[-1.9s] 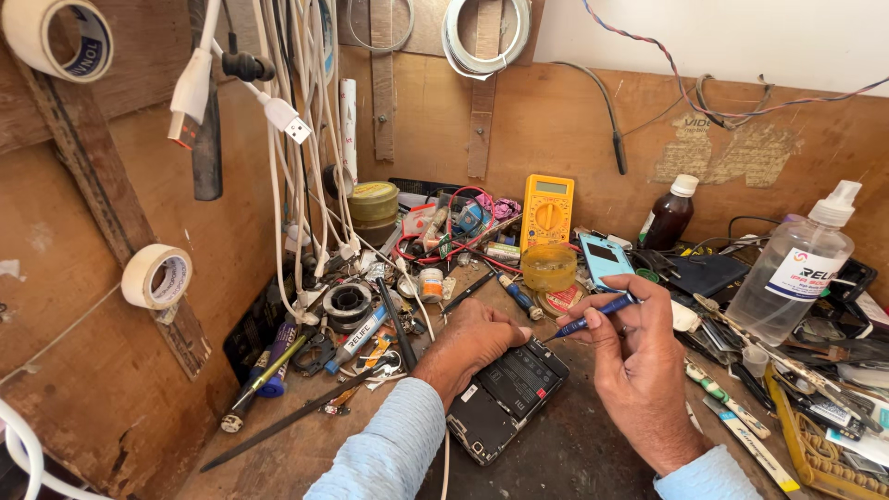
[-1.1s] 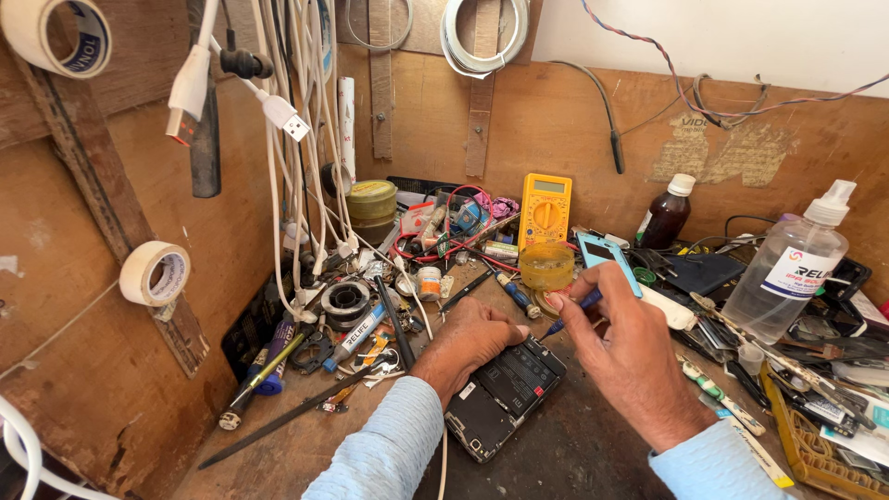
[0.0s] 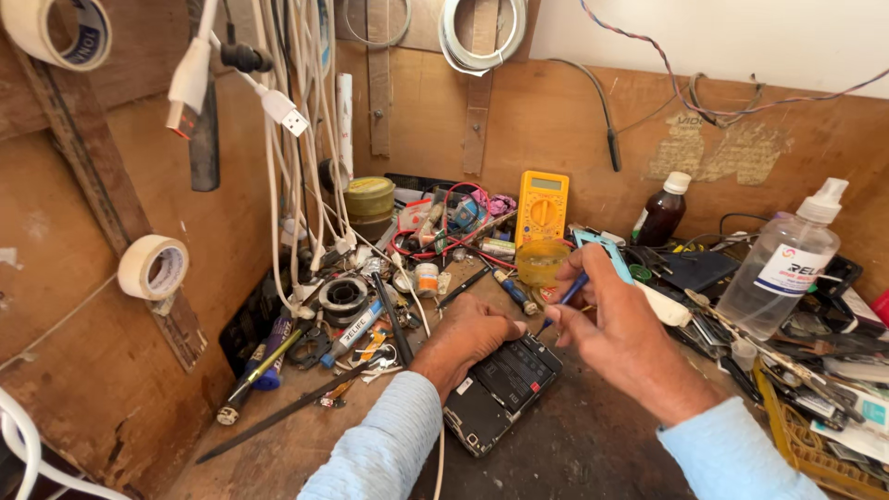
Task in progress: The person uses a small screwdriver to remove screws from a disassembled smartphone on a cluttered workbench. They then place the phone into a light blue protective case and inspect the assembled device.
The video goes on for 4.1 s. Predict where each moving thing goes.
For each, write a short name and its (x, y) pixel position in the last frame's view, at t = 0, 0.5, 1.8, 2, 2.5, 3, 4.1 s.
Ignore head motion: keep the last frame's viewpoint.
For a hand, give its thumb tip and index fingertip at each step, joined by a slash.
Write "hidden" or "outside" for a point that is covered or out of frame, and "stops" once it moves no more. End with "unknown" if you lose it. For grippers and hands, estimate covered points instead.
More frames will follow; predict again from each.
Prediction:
small blue screwdriver: (565, 299) (563, 298) (627, 348) (626, 360) (621, 364) (629, 359) (562, 313)
left hand: (523, 327)/(514, 337) (523, 328)/(515, 338) (518, 340)/(511, 328) (517, 342)/(514, 332) (525, 342)/(522, 332) (525, 341)/(525, 334) (532, 350)/(532, 329)
right hand: (545, 306)/(562, 278) (543, 305)/(563, 278) (602, 354)/(613, 359) (599, 374)/(611, 371) (595, 371)/(613, 368) (603, 368)/(616, 365) (542, 321)/(548, 313)

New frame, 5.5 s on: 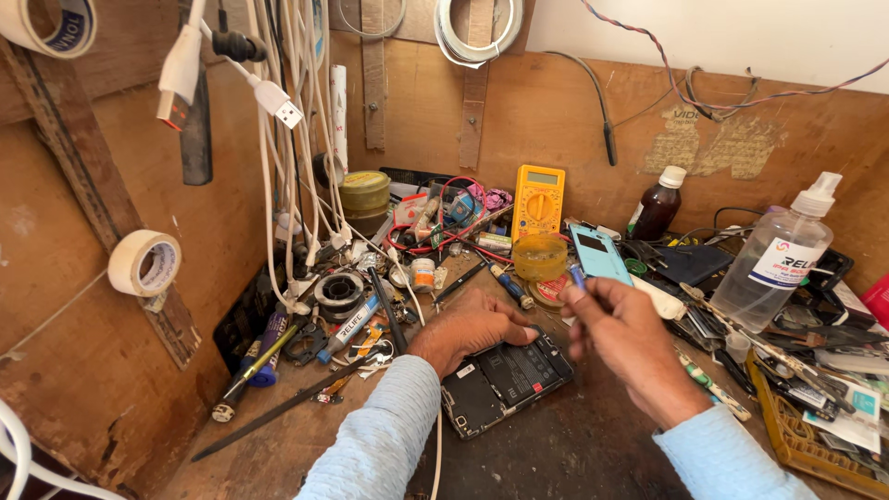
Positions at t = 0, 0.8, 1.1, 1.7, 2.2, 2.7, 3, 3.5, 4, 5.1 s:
small blue screwdriver: (581, 285) (584, 294) (584, 296) (583, 296) (565, 281) (558, 278) (560, 279) (560, 279) (557, 279) (657, 305)
right hand: (566, 294)/(561, 306) (587, 287)/(604, 257) (584, 290)/(599, 263) (564, 291)/(587, 273) (540, 286)/(569, 263) (539, 286)/(560, 259) (540, 287)/(564, 258) (538, 291)/(561, 263) (529, 283)/(562, 263) (660, 289)/(656, 291)

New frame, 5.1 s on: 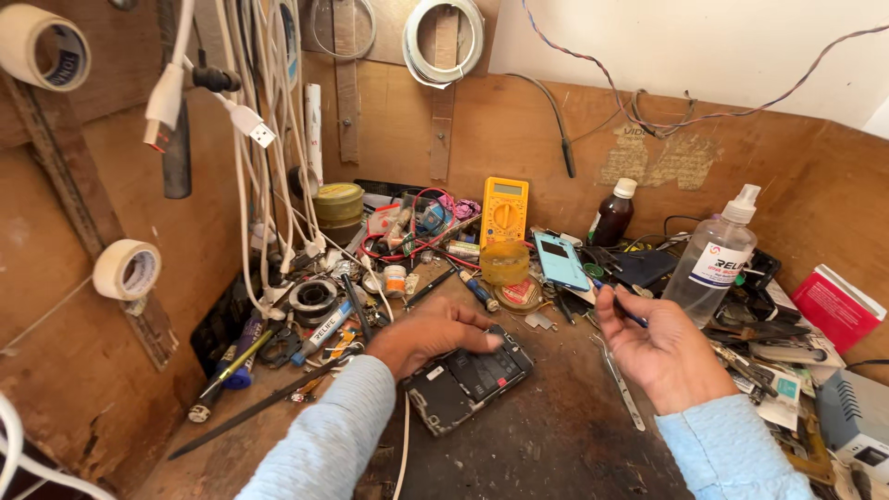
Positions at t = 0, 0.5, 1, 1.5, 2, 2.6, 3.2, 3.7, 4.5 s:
small blue screwdriver: (621, 307) (637, 325) (564, 352) (560, 350) (543, 320) (531, 329) (548, 298) (549, 303) (544, 305)
right hand: (623, 293)/(620, 295) (621, 294)/(612, 299) (538, 362)/(551, 359) (539, 355)/(552, 349) (524, 327)/(530, 322) (510, 336)/(517, 328) (535, 301)/(536, 298) (553, 290)/(560, 267) (540, 298)/(553, 281)

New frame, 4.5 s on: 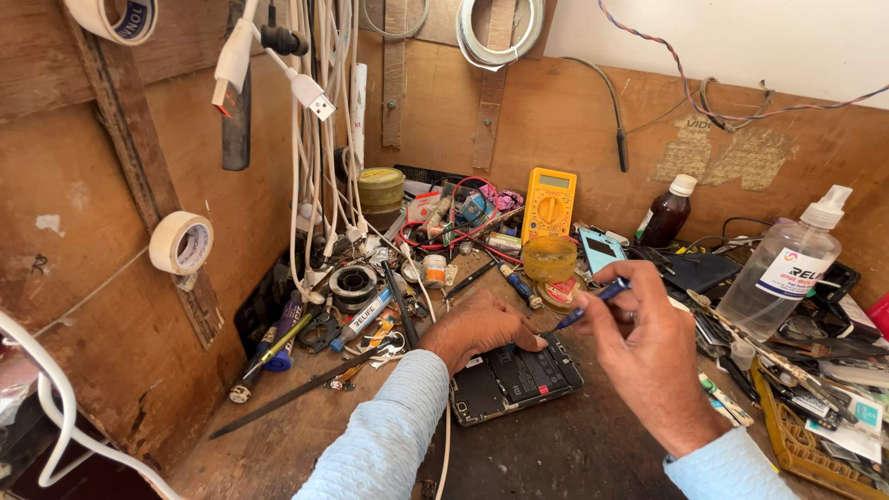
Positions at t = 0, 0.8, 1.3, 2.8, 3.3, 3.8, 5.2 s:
small blue screwdriver: (589, 304) (572, 293) (571, 291) (614, 281) (601, 347) (604, 343) (596, 351)
right hand: (585, 297)/(600, 279) (546, 296)/(578, 275) (552, 300)/(571, 274) (594, 280)/(610, 257) (574, 360)/(582, 356) (580, 342)/(591, 330) (572, 355)/(579, 354)

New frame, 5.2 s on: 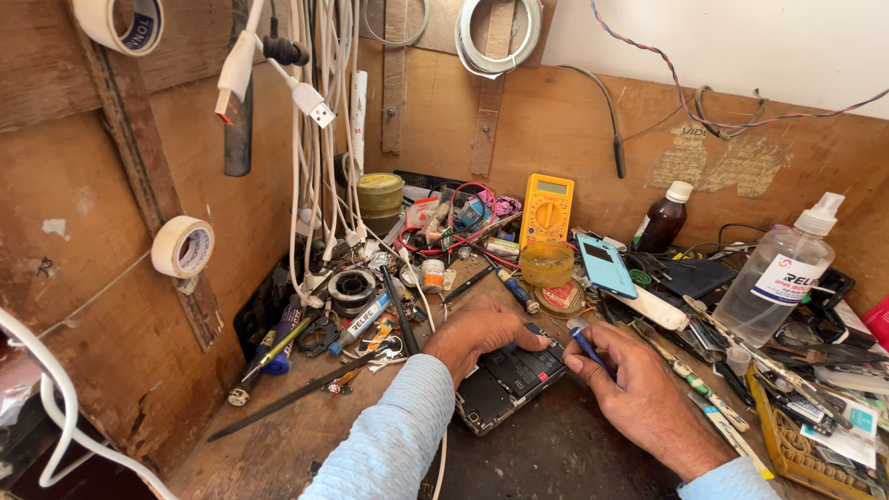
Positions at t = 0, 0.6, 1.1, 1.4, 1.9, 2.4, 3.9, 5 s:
disassembled black smartphone: (508, 378) (505, 379) (507, 380) (507, 381) (508, 379) (510, 379) (511, 380) (529, 389)
left hand: (543, 347)/(530, 337) (543, 347)/(530, 334) (543, 349)/(534, 337) (541, 349)/(533, 339) (542, 349)/(534, 339) (545, 349)/(537, 334) (547, 349)/(534, 336) (525, 332)/(505, 319)
right hand: (570, 361)/(577, 359) (571, 364)/(570, 359) (570, 357)/(573, 357) (569, 360)/(575, 358) (565, 359)/(580, 354) (572, 356)/(588, 353) (566, 361)/(579, 352) (566, 362)/(577, 396)

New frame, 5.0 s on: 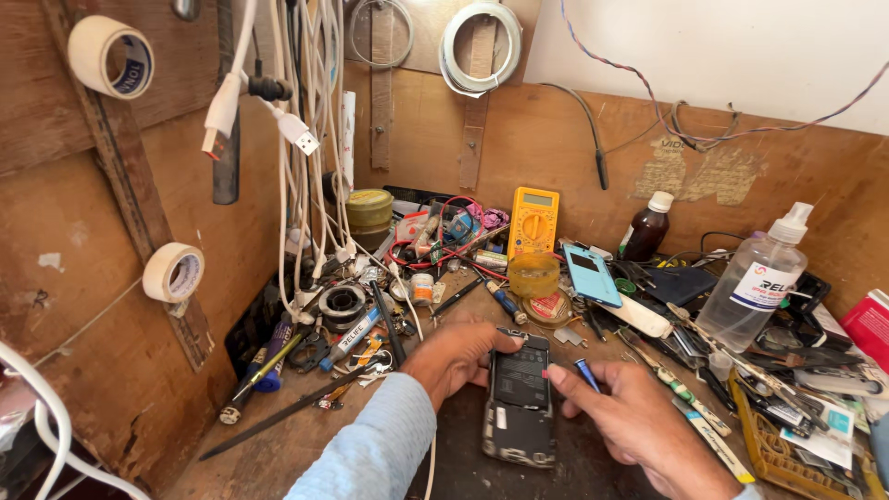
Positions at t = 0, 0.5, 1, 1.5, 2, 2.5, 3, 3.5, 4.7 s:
small blue screwdriver: (589, 378) (588, 377) (589, 351) (576, 343) (578, 345) (609, 323) (602, 326) (597, 334) (598, 334)
disassembled black smartphone: (521, 399) (534, 400) (540, 412) (542, 414) stops
left hand: (516, 342)/(497, 329) (529, 337)/(532, 330) (532, 353)/(537, 344) (530, 353)/(537, 343) (534, 353)/(539, 342) (533, 351)/(534, 345) stops
right hand: (556, 371)/(568, 405) (549, 383)/(555, 391) (564, 360)/(564, 364) (548, 341)/(551, 355) (549, 343)/(552, 357) (599, 309)/(588, 315) (615, 312)/(620, 303) (607, 317)/(614, 308) (608, 318)/(614, 311)

